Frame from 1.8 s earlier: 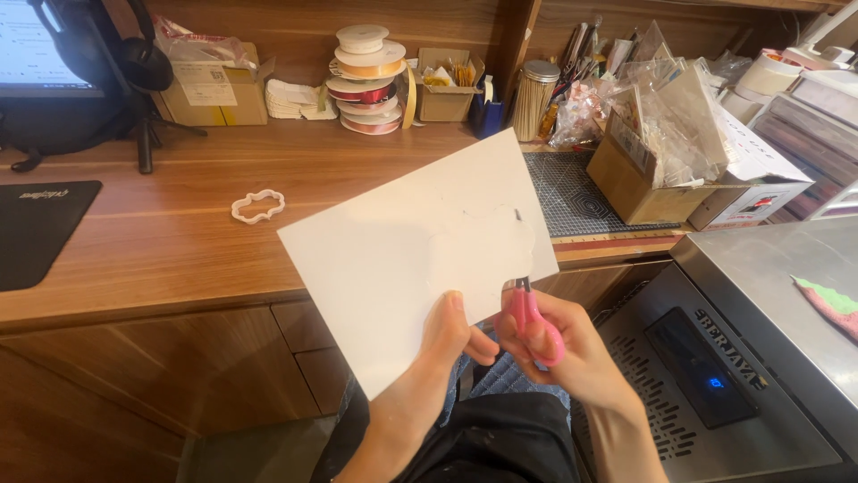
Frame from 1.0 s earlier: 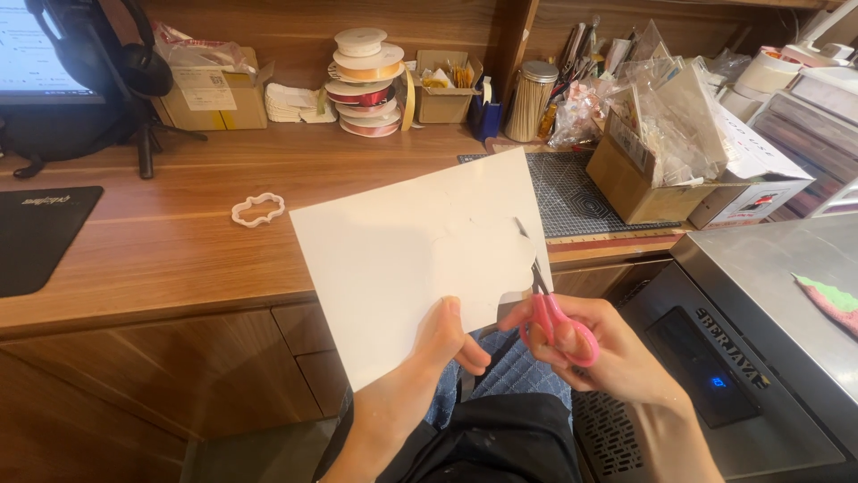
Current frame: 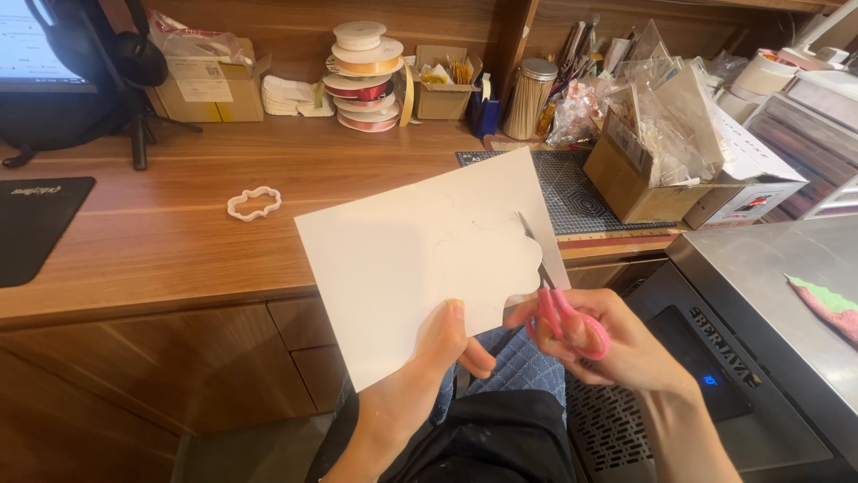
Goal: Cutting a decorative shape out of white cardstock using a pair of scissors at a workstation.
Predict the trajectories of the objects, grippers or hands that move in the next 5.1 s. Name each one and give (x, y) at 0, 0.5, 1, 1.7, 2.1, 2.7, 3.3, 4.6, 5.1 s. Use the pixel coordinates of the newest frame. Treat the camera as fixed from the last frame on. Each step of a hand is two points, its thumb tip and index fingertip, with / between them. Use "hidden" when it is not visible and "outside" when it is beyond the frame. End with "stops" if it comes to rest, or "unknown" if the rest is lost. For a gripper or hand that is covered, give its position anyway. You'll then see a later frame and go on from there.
white cardstock sheet: (432, 258) (429, 260) (433, 237) (411, 160) (412, 146) (442, 169) (445, 171) (456, 176) (458, 179)
pink-handled scissors: (551, 288) (561, 296) (560, 290) (540, 358) (536, 285) (526, 269) (526, 280) (537, 307) (542, 313)
left hand: (461, 307)/(480, 371) (448, 306)/(461, 380) (437, 285)/(441, 284) (380, 179)/(366, 159) (380, 146)/(362, 137) (416, 176)/(397, 171) (417, 173)/(396, 169) (431, 182)/(409, 155) (436, 177)/(419, 146)
right hand: (576, 318)/(508, 328) (594, 330)/(529, 340) (589, 328)/(511, 328) (541, 359)/(492, 372) (570, 301)/(526, 349) (559, 285)/(497, 315) (540, 301)/(493, 309) (574, 342)/(527, 358) (587, 350)/(531, 363)

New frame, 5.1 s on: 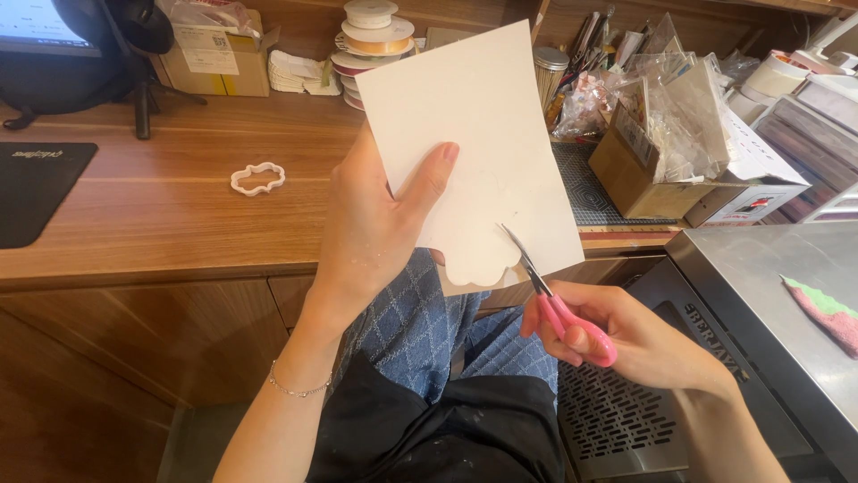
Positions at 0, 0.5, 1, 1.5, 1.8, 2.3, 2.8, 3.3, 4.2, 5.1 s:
white cardstock sheet: (469, 154) (464, 166) (393, 137) (525, 205) (482, 211) (451, 190) (455, 165) (477, 177) (475, 169) (482, 187)
pink-handled scissors: (544, 293) (536, 296) (508, 323) (508, 247) (465, 261) (521, 297) (541, 296) (527, 276) (537, 278) (550, 284)
left hand: (448, 150)/(431, 120) (472, 217)/(460, 192) (394, 152)/(281, 97) (523, 268)/(508, 246) (473, 241)/(476, 241) (460, 247)/(458, 217) (456, 214)/(460, 177) (484, 228)/(483, 186) (501, 232)/(487, 185) (514, 254)/(494, 212)
right hand: (588, 327)/(529, 343) (559, 333)/(496, 318) (511, 357)/(485, 344) (491, 267)/(511, 274) (447, 326)/(454, 277) (503, 324)/(483, 306) (580, 313)/(539, 352) (585, 299)/(538, 337) (577, 319)/(534, 333) (571, 314)/(532, 326)

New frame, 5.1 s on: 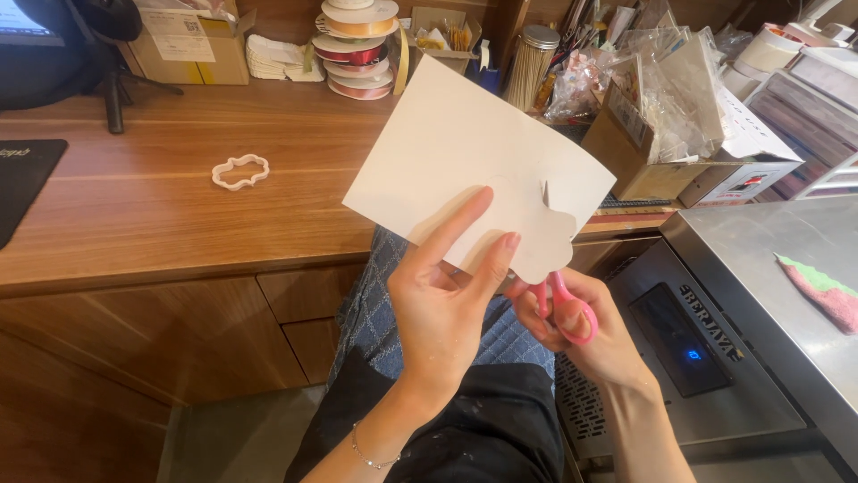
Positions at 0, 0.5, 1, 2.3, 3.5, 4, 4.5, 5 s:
white cardstock sheet: (476, 172) (473, 168) (470, 174) (525, 149) (517, 173) (517, 168) (537, 144) (536, 161)
pink-handled scissors: (551, 272) (555, 274) (550, 273) (583, 254) (584, 281) (586, 278) (573, 261) (574, 263)
left hand: (513, 242)/(489, 198) (510, 243)/(488, 199) (511, 244)/(482, 201) (500, 211)/(521, 151) (497, 232)/(517, 165) (504, 232)/(515, 164) (513, 227)/(534, 147) (518, 242)/(540, 161)
right hand: (574, 305)/(532, 317) (575, 302)/(520, 306) (573, 300)/(510, 301) (631, 265)/(575, 318) (633, 317)/(581, 344) (618, 308)/(583, 339) (654, 287)/(522, 308) (667, 283)/(532, 321)

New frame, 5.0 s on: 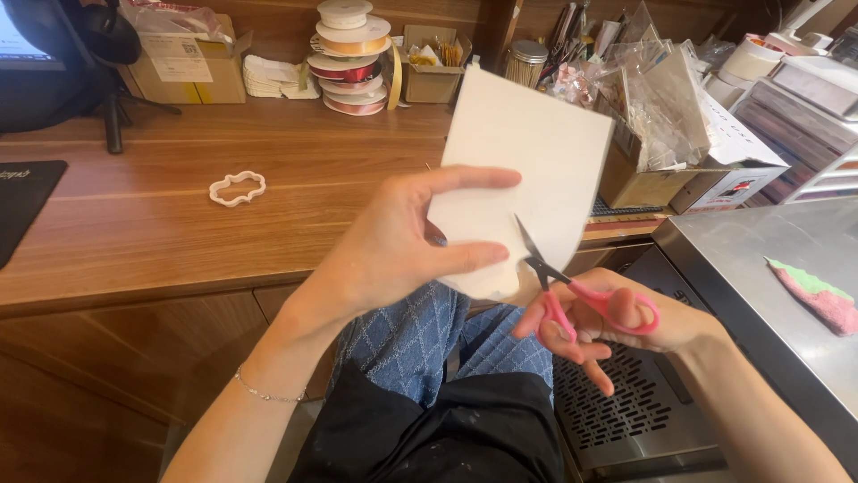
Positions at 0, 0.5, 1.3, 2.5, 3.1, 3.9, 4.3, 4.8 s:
white cardstock sheet: (516, 184) (511, 188) (484, 165) (476, 160) (484, 173) (465, 181) (498, 197) (457, 178)
pink-handled scissors: (556, 282) (560, 286) (557, 274) (548, 273) (546, 274) (449, 257) (445, 269) (553, 286)
left hand: (501, 262)/(521, 183) (509, 264)/(524, 188) (529, 249)/(495, 168) (525, 244)/(486, 167) (517, 244)/(489, 178) (446, 230)/(475, 219) (451, 228)/(500, 239) (458, 233)/(466, 188)
right hand: (642, 302)/(519, 338) (617, 322)/(517, 335) (568, 293)/(560, 326) (573, 303)/(556, 321) (561, 308)/(559, 335) (489, 304)/(501, 259) (476, 320)/(438, 287) (574, 312)/(508, 328)

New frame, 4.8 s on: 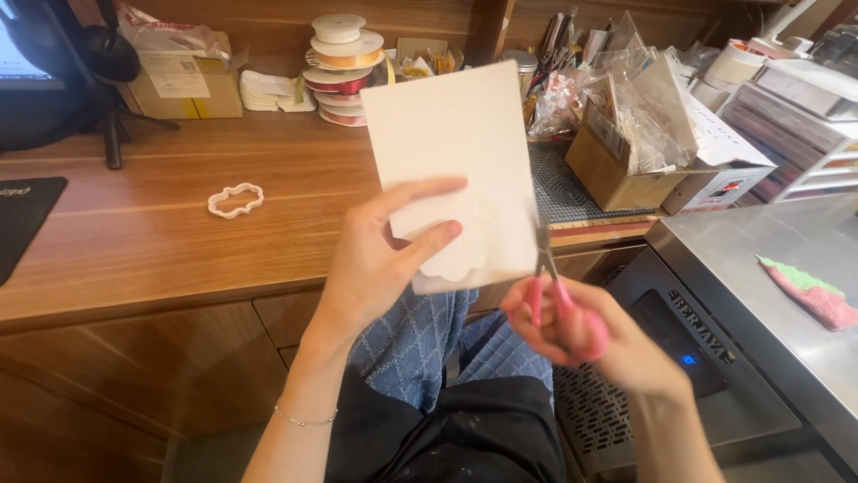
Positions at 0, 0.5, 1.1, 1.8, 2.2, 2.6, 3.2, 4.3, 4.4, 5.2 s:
white cardstock sheet: (453, 177) (477, 178) (498, 186) (505, 187) (505, 197) (514, 203) (519, 206) (531, 233) (533, 235) (521, 247)
pink-handled scissors: (548, 278) (535, 264) (547, 265) (557, 267) (558, 270) (566, 273) (570, 272) (602, 301) stops
left hand: (456, 229)/(462, 186) (504, 239)/(479, 164) (522, 258)/(501, 172) (525, 279)/(511, 174) (520, 285)/(515, 181) (524, 291)/(525, 185) (513, 293)/(526, 187) (493, 340)/(541, 229) (490, 345)/(539, 234) (474, 356)/(535, 252)
right hand: (569, 300)/(507, 321) (552, 278)/(531, 330) (577, 283)/(471, 277) (586, 294)/(522, 315) (570, 302)/(581, 316) (602, 303)/(590, 325) (609, 303)/(564, 326) (648, 326)/(594, 354) (633, 332)/(596, 357) (631, 342)/(596, 364)

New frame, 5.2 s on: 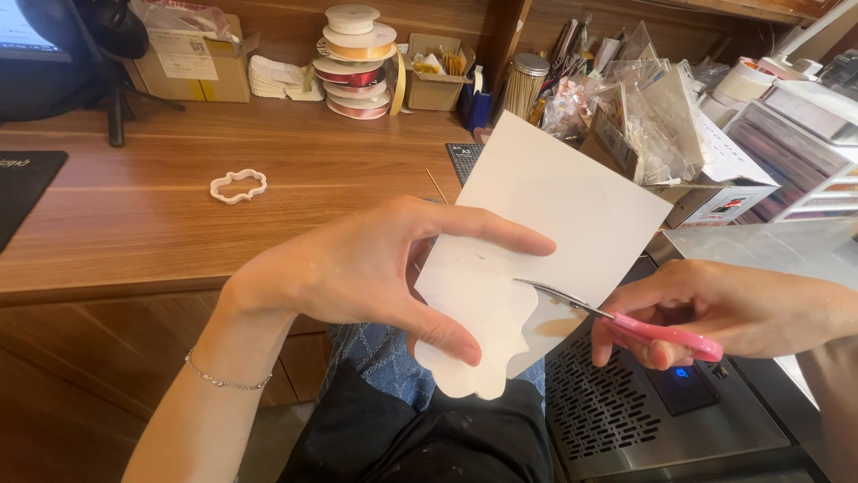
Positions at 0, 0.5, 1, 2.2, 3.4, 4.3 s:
white cardstock sheet: (534, 252) (536, 260) (541, 221) (548, 227) (542, 223) (558, 223)
pink-handled scissors: (610, 318) (613, 323) (589, 292) (572, 289) (568, 290) (587, 285)
left hand: (480, 360)/(547, 258) (477, 369)/(549, 270) (505, 268)/(524, 191) (525, 285)/(535, 193) (524, 286)/(535, 188) (530, 289)/(546, 190)
right hand: (635, 355)/(596, 375) (652, 363)/(605, 377) (637, 324)/(567, 356) (641, 315)/(528, 363) (587, 317)/(578, 348) (621, 319)/(574, 343)

